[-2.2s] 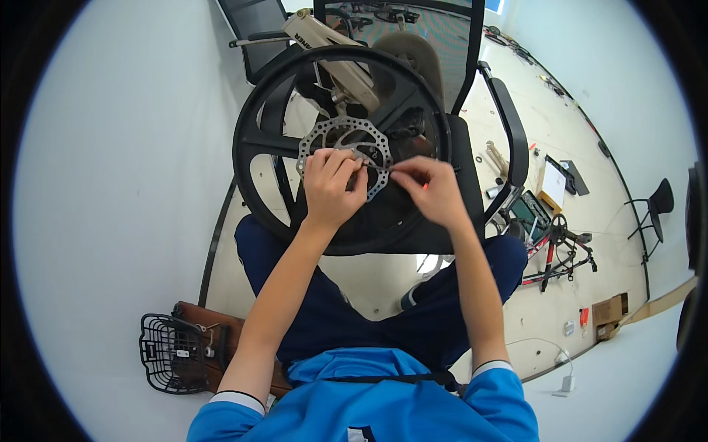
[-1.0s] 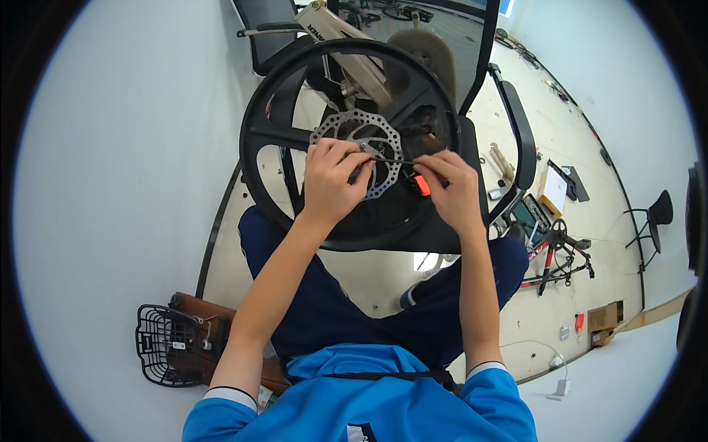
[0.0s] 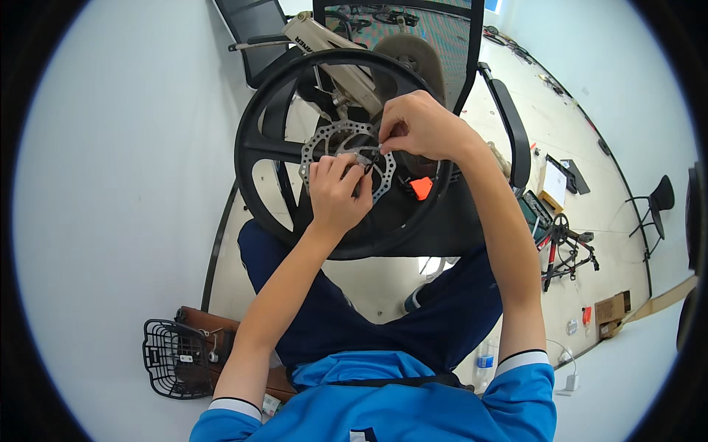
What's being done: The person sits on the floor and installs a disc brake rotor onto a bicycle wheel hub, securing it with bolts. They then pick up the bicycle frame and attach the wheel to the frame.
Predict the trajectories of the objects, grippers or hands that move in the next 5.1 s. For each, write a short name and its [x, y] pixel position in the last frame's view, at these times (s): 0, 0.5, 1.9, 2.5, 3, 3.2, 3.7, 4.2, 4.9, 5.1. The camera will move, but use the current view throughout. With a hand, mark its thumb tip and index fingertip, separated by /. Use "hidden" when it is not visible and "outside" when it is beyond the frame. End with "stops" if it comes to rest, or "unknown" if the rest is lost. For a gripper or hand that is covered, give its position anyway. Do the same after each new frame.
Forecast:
black hex key: [375, 158] [376, 159] [371, 187] [379, 159] [368, 147] [373, 154] [363, 191] [386, 166] [368, 148] [372, 149]
right hand: [389, 148]/[386, 136] [387, 154]/[389, 141] [377, 207]/[383, 212] [398, 152]/[395, 141] [378, 137]/[373, 124] [392, 139]/[397, 127] [355, 217]/[363, 222] [412, 167]/[414, 160] [383, 132]/[378, 122] [383, 142]/[381, 128]

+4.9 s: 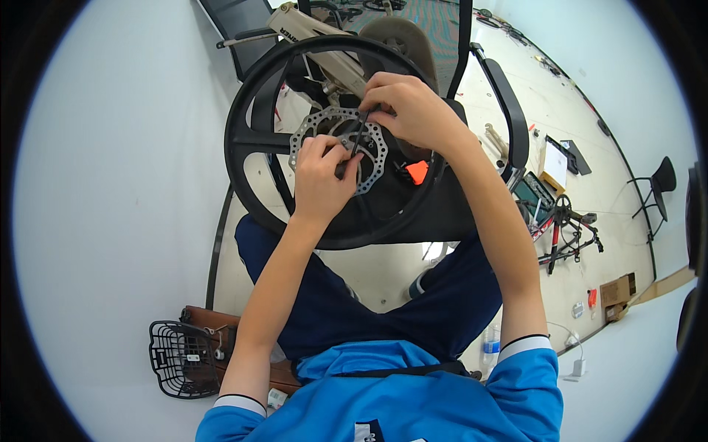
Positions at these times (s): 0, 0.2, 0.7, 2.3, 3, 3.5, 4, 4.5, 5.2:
black hex key: [358, 135] [362, 135] [359, 155] [378, 161] [358, 181] [382, 145] [364, 168] [365, 162] [355, 162]
left hand: [355, 157]/[346, 158] [356, 156]/[345, 157] [357, 161]/[350, 160] [361, 158]/[356, 158] [348, 155]/[352, 141] [349, 157]/[351, 139] [355, 162]/[357, 148] [357, 166]/[357, 155] [351, 163]/[353, 153]
right hand: [373, 117]/[367, 107] [373, 127]/[370, 113] [368, 148]/[369, 137] [396, 175]/[391, 165] [355, 211]/[358, 210] [361, 157]/[361, 149] [357, 162]/[360, 154] [357, 164]/[361, 159] [348, 159]/[351, 146]

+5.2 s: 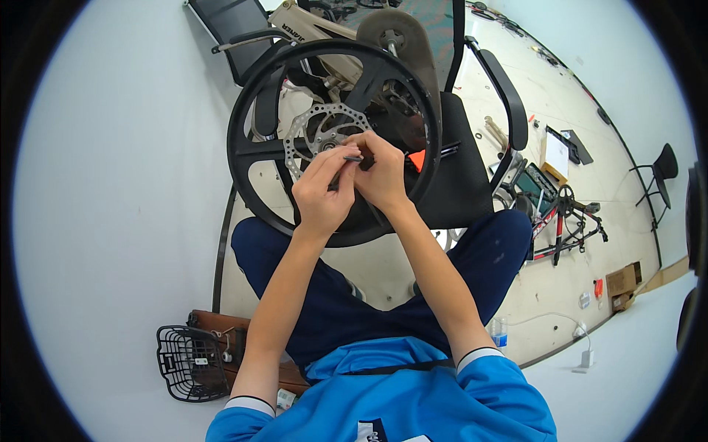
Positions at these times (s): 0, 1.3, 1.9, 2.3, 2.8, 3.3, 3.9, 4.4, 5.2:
black bicycle wheel with disc brake rotor: [332, 144] [333, 140] [332, 141] [351, 121] [360, 114] [342, 123] stops
black hex key: [354, 158] [345, 136] [375, 139] [401, 113] [411, 147] [392, 131] [386, 125] [367, 131] [381, 135]
left hand: [350, 159]/[352, 150] [305, 126]/[297, 128] [311, 119]/[311, 130] [343, 94]/[339, 105] [350, 92]/[342, 97] [330, 102]/[321, 101] [378, 135]/[377, 120] [368, 135]/[369, 126] [360, 141]/[363, 129]
right hand: [347, 156]/[350, 143] [334, 142]/[341, 137] [344, 144]/[357, 143] [375, 124]/[393, 131] [375, 125]/[385, 127] [358, 130]/[369, 129] [365, 133]/[371, 128] [368, 139]/[366, 127] [416, 146]/[404, 133]

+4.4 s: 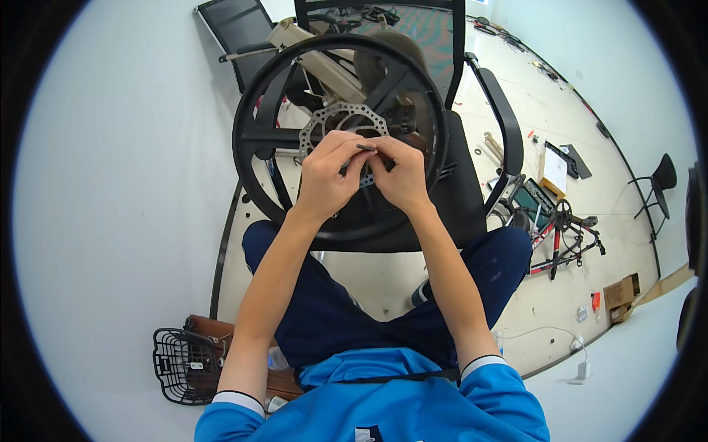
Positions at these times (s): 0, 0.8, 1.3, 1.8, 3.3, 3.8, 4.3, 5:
black hex key: [366, 147] [379, 150] [379, 151] [365, 154] [372, 178] [383, 177] [382, 175] [371, 170]
right hand: [368, 154]/[366, 143] [414, 162]/[402, 149] [404, 154]/[400, 146] [378, 162]/[376, 157] unknown

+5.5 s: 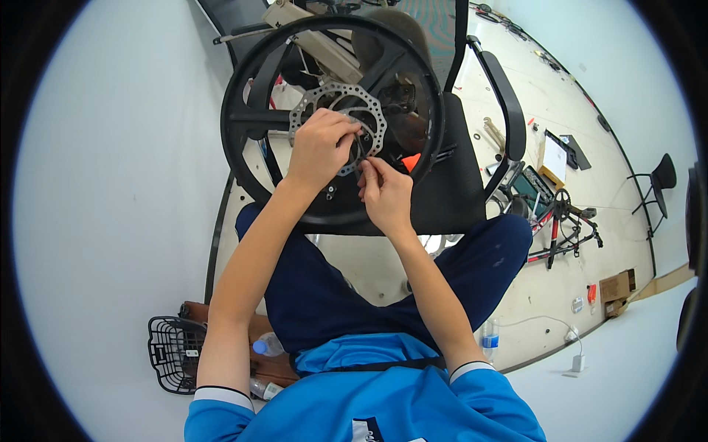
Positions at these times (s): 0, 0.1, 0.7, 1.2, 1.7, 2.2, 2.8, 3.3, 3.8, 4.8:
black hex key: [361, 151] [360, 152] [421, 181] [376, 156] [365, 148] [360, 146] [358, 147] [360, 150] [379, 130] [363, 134]
left hand: [351, 133]/[356, 126] [350, 135]/[354, 126] [341, 84]/[332, 81] [344, 84]/[322, 100] stops
right hand: [365, 165]/[362, 166] [365, 165]/[360, 167] [419, 195]/[419, 207] [377, 170]/[380, 181] [372, 157]/[384, 160] [372, 151]/[381, 150] [370, 152]/[380, 155] [369, 154]/[379, 159] [389, 137]/[397, 141] [375, 141]/[385, 146]

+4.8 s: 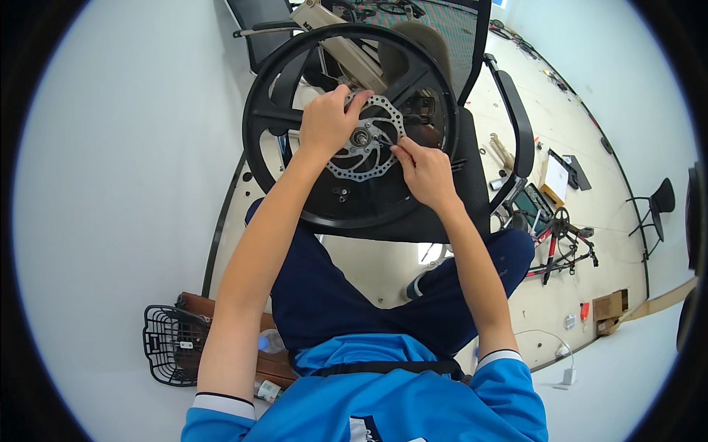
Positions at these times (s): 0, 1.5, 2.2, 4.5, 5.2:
black hex key: [384, 141] [389, 148] [393, 148] [400, 144] [401, 143]
right hand: [395, 149]/[403, 154] [393, 154]/[401, 166] [397, 154]/[406, 168] [410, 147]/[409, 164] [412, 147]/[410, 162]

